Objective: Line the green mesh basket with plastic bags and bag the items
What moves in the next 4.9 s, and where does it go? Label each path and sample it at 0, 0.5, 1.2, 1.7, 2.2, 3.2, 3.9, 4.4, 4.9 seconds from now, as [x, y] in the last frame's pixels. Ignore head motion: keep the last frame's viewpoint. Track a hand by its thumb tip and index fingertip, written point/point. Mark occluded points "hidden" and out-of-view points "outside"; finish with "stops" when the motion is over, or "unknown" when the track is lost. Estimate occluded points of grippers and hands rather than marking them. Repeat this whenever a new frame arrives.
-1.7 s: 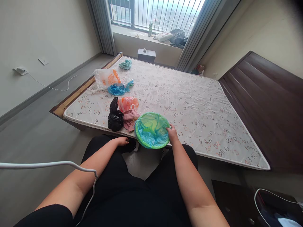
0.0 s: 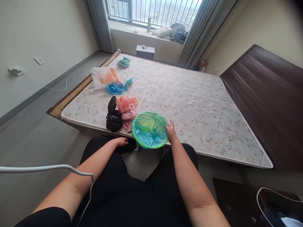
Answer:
right hand: [164, 126]/[170, 119] [163, 126]/[168, 120] [164, 126]/[166, 121] [164, 127]/[167, 121] [164, 127]/[165, 122] [163, 127]/[162, 125] stops

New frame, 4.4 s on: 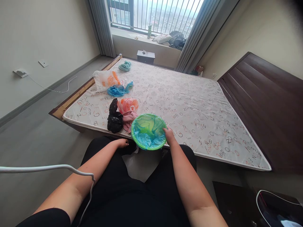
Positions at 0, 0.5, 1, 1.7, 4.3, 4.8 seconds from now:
green mesh basket: [149, 132] [149, 132] [149, 131] [148, 132] [145, 139] [141, 141]
blue drawstring plastic bag: [149, 136] [149, 135] [149, 135] [148, 136] [148, 141] [146, 146]
left hand: [129, 145]/[128, 146] [129, 145]/[128, 145] [129, 145]/[128, 146] [129, 138]/[130, 138] unknown
right hand: [163, 128]/[161, 126] [163, 128]/[161, 126] [163, 128]/[161, 126] [162, 128]/[161, 126] [160, 139]/[158, 134] [157, 140]/[155, 134]

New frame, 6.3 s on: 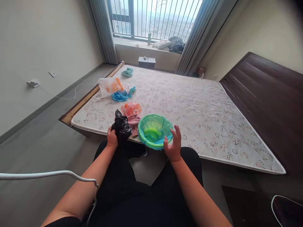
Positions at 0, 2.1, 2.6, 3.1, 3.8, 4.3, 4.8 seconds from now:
black plastic bag: [122, 127] [135, 158] [131, 155] [133, 153] [151, 138] stops
left hand: [116, 128]/[118, 127] [138, 153]/[138, 156] [137, 147]/[139, 146] [138, 146]/[141, 142] [134, 144]/[136, 144] [136, 145]/[138, 145] [138, 146]/[139, 146]
right hand: [164, 139]/[169, 129] [134, 153]/[134, 156] [133, 153]/[130, 149] [134, 146]/[133, 147] [174, 131]/[174, 129] [173, 134]/[173, 134] [175, 132]/[171, 132]

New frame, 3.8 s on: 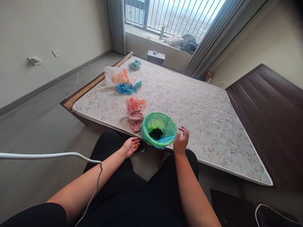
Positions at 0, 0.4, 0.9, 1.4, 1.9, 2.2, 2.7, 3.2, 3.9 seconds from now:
green mesh basket: [159, 130] [159, 130] [160, 130] [158, 131] [161, 130] [163, 130] [151, 134] [147, 131] [146, 129]
blue drawstring plastic bag: [160, 136] [160, 136] [163, 138] [162, 139] [162, 137] [162, 136] [152, 136] [151, 134] [151, 134]
left hand: [135, 139]/[137, 139] [138, 141]/[139, 141] [139, 141]/[141, 141] [144, 141]/[145, 140] [145, 142]/[143, 142] [144, 139]/[143, 143] [141, 144]/[138, 143] [137, 144]/[137, 142] [137, 143]/[135, 142]
right hand: [178, 132]/[178, 129] [175, 135]/[174, 135] [178, 133]/[173, 132] [170, 134]/[169, 133] [172, 138]/[172, 135] [173, 140]/[176, 136] [171, 136]/[170, 135] [165, 135]/[164, 136] [159, 140]/[159, 138]

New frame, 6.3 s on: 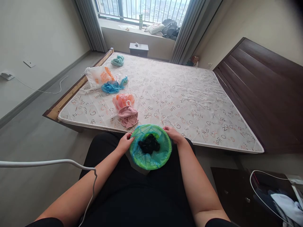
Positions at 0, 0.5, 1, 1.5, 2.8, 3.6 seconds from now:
green mesh basket: [151, 147] [151, 146] [148, 149] [146, 150] [146, 141] [146, 141]
blue drawstring plastic bag: [151, 149] [151, 149] [148, 150] [146, 151] [142, 147] [146, 134]
black plastic bag: [149, 144] [149, 144] [149, 144] [149, 144] [149, 144] [145, 132]
right hand: [160, 130]/[164, 132] [165, 122]/[166, 122] [158, 125]/[158, 128] [156, 128]/[155, 130] [151, 139]/[146, 139] [163, 125]/[163, 126]

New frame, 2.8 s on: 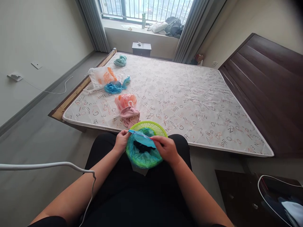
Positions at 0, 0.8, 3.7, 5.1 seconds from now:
blue drawstring plastic bag: [143, 148] [148, 134] [147, 126] [153, 125]
black plastic bag: [143, 147] [147, 133] hidden hidden
right hand: [153, 141]/[148, 140] [166, 126]/[165, 127] [153, 122]/[149, 115] [158, 123]/[157, 125]

